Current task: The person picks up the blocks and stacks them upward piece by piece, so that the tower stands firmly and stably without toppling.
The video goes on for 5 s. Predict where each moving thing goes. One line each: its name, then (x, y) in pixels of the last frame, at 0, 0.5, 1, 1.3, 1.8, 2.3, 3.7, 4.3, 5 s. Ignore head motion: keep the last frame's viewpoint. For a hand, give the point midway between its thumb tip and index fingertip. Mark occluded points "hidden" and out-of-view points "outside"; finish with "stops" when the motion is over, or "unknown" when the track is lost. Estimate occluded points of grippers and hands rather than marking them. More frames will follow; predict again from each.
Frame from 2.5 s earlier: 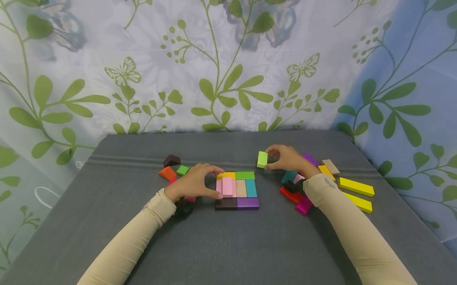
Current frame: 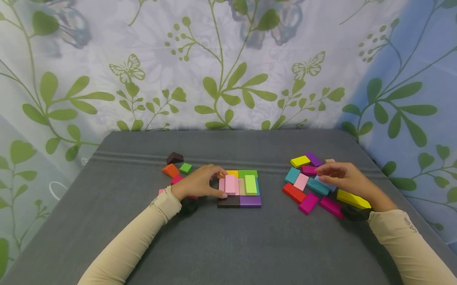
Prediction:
long yellow block: (360, 187) (360, 187) (359, 186) (359, 183) (344, 174) (323, 172) (267, 172) (247, 175) (240, 175)
right hand: (323, 177) (354, 177) (367, 188) (367, 185) (352, 177) (331, 175) (272, 174) (253, 176) (245, 177)

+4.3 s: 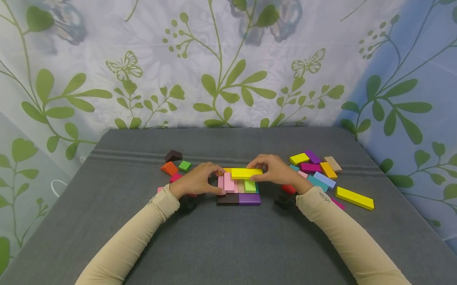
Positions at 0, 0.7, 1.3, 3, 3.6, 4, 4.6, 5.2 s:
long yellow block: (355, 198) (355, 198) (355, 198) (355, 198) (346, 185) (326, 180) (290, 181) (260, 184)
right hand: (252, 175) (244, 176) (246, 174) (367, 203) (358, 189) (339, 185) (301, 186) (270, 187)

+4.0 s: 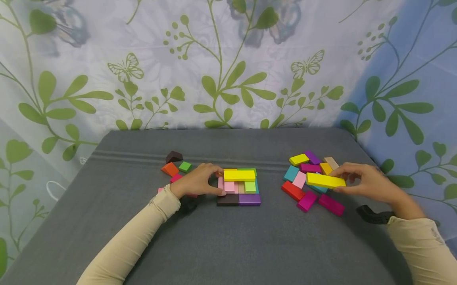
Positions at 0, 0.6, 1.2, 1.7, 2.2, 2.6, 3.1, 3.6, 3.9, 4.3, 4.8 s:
long yellow block: (326, 180) (290, 182) (259, 184) (246, 185) (240, 186) stops
right hand: (338, 185) (301, 186) (270, 187) (258, 187) (253, 191) (253, 189) (255, 182) (274, 179) (293, 186) (297, 189) (290, 193)

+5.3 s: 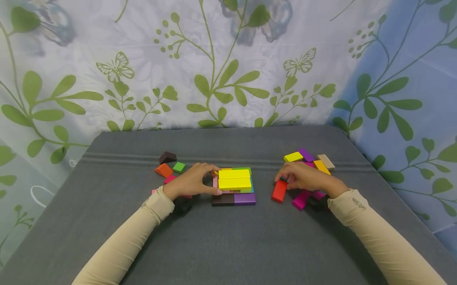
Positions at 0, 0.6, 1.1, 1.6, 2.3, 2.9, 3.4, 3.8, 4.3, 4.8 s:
red block: (279, 191) (257, 178) (237, 177) (235, 176) (230, 176) stops
light pink block: (293, 178) (293, 178) (293, 178) (293, 178) (293, 178) (293, 178) (293, 178) (294, 178) (295, 174) (263, 172)
left hand: (224, 183) (224, 182) (225, 182) (225, 182) (224, 181) (224, 181) (228, 179) (232, 178) stops
right hand: (284, 186) (262, 174) (241, 171) (239, 172) (236, 177) (248, 180) (278, 175) (301, 178) (300, 179) (268, 175)

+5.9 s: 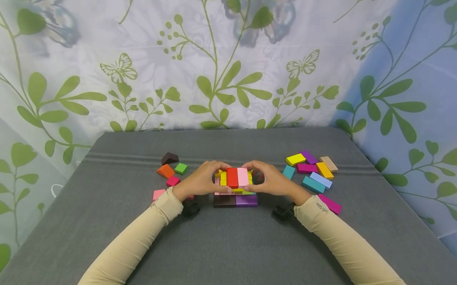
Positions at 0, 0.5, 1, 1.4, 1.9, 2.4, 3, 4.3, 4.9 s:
teal block: (288, 172) (288, 172) (287, 174) (284, 174) (270, 165) (250, 167) (238, 170) stops
right hand: (246, 180) (264, 166) (293, 168) (290, 174) (277, 167) (257, 168) (244, 171) (290, 147) (303, 157)

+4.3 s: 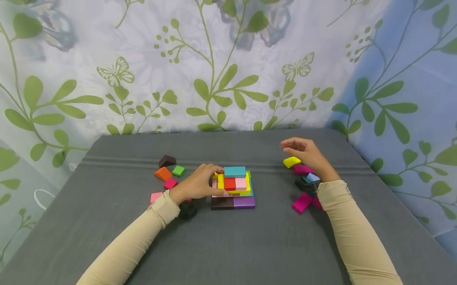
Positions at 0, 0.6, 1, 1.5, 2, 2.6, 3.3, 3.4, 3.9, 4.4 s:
short yellow block: (291, 162) (292, 161) (291, 162) (283, 155) (263, 158) (246, 176) (236, 181) stops
right hand: (286, 148) (300, 158) (299, 161) (291, 157) (272, 161) (258, 179) (247, 185) (247, 184) (247, 179) (248, 177)

